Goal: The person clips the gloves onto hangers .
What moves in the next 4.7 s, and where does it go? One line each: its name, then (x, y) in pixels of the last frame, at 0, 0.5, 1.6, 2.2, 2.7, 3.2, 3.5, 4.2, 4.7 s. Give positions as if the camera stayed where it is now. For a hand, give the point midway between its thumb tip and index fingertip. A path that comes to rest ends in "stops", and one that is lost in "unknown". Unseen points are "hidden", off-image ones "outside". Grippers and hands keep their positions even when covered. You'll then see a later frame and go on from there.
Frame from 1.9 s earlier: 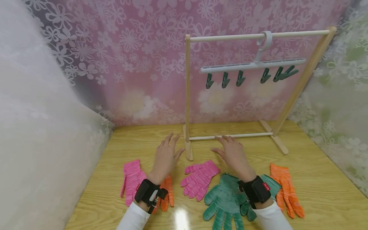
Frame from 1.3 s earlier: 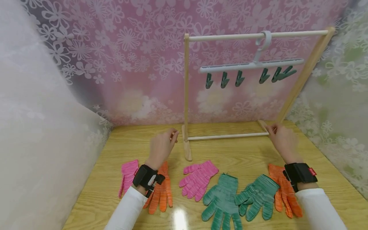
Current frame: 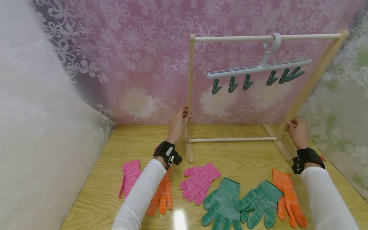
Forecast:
wooden rack with white rails: (260, 38) (260, 38) (252, 38) (244, 39) (241, 39) (236, 40) (233, 39) (228, 40) (223, 40)
white hanger with green clips: (262, 68) (261, 69) (254, 69) (245, 70) (242, 70) (238, 71) (236, 70) (230, 71) (224, 72)
left hand: (195, 111) (193, 111) (187, 111) (181, 112) (178, 113) (174, 113) (172, 113) (168, 114) (164, 114)
right hand: (289, 120) (289, 122) (285, 124) (279, 126) (276, 125) (274, 125) (272, 125) (268, 124) (265, 125)

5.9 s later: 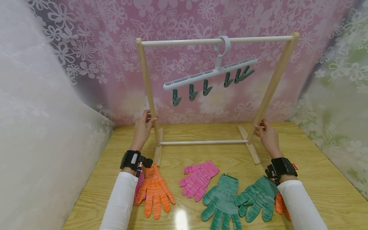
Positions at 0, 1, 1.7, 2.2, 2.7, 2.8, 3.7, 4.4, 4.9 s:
pink knit glove: (140, 183) (140, 183) (140, 183) (140, 183) (140, 183) (140, 183) (116, 187) (118, 183) (115, 177)
left hand: (159, 115) (159, 114) (151, 122) (139, 142) (128, 159) (128, 161) (132, 169) (135, 159) (139, 149)
right hand: (258, 123) (258, 122) (261, 122) (235, 115) (192, 108) (188, 106) (179, 93) (180, 94) (182, 95)

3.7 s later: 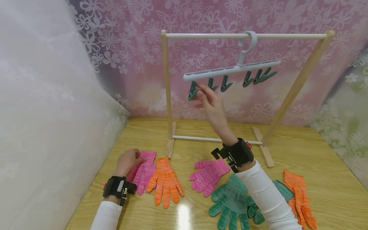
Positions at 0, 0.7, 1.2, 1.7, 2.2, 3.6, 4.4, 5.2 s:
pink knit glove: (144, 171) (146, 166) (150, 157) (164, 145) (177, 143) (198, 129) (198, 127) (199, 125)
left hand: (145, 159) (149, 150) (154, 141) (166, 133) (181, 126) (197, 110) (197, 106) (196, 104)

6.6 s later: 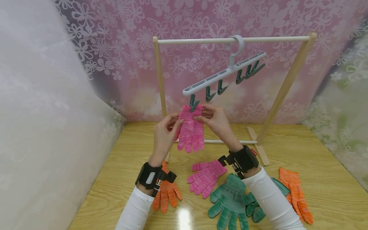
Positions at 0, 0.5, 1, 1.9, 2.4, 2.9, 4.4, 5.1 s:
pink knit glove: (191, 128) (192, 125) (188, 118) stops
orange knit glove: (167, 190) (167, 190) (167, 190) (167, 190) (167, 190) (165, 185) (161, 177) (168, 168)
left hand: (186, 118) (186, 123) (181, 131) (161, 146) (161, 161) (160, 166) (168, 158) (171, 147)
right hand: (197, 113) (203, 109) (211, 96) (209, 88) (211, 88) (209, 89) stops

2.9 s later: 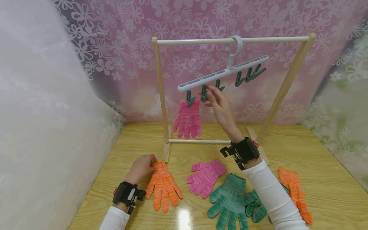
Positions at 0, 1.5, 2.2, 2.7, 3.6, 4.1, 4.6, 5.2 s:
orange knit glove: (163, 185) (160, 177) (166, 167) (171, 156) (185, 144) (193, 134) (198, 130) (202, 126)
left hand: (160, 167) (167, 158) (171, 148) (176, 139) (191, 127) (198, 117) (201, 111) (202, 106)

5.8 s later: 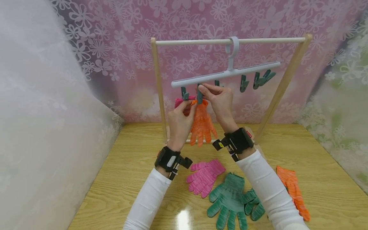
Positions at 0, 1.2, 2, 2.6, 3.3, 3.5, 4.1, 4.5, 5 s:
orange knit glove: (202, 123) (201, 118) (199, 118) (201, 120) (199, 116) stops
left hand: (199, 103) (197, 101) (195, 108) (195, 108) (195, 112) (193, 113) (190, 126) (198, 137) (215, 153)
right hand: (203, 86) (203, 88) (205, 98) (206, 98) (211, 102) (218, 94) (219, 82) stops

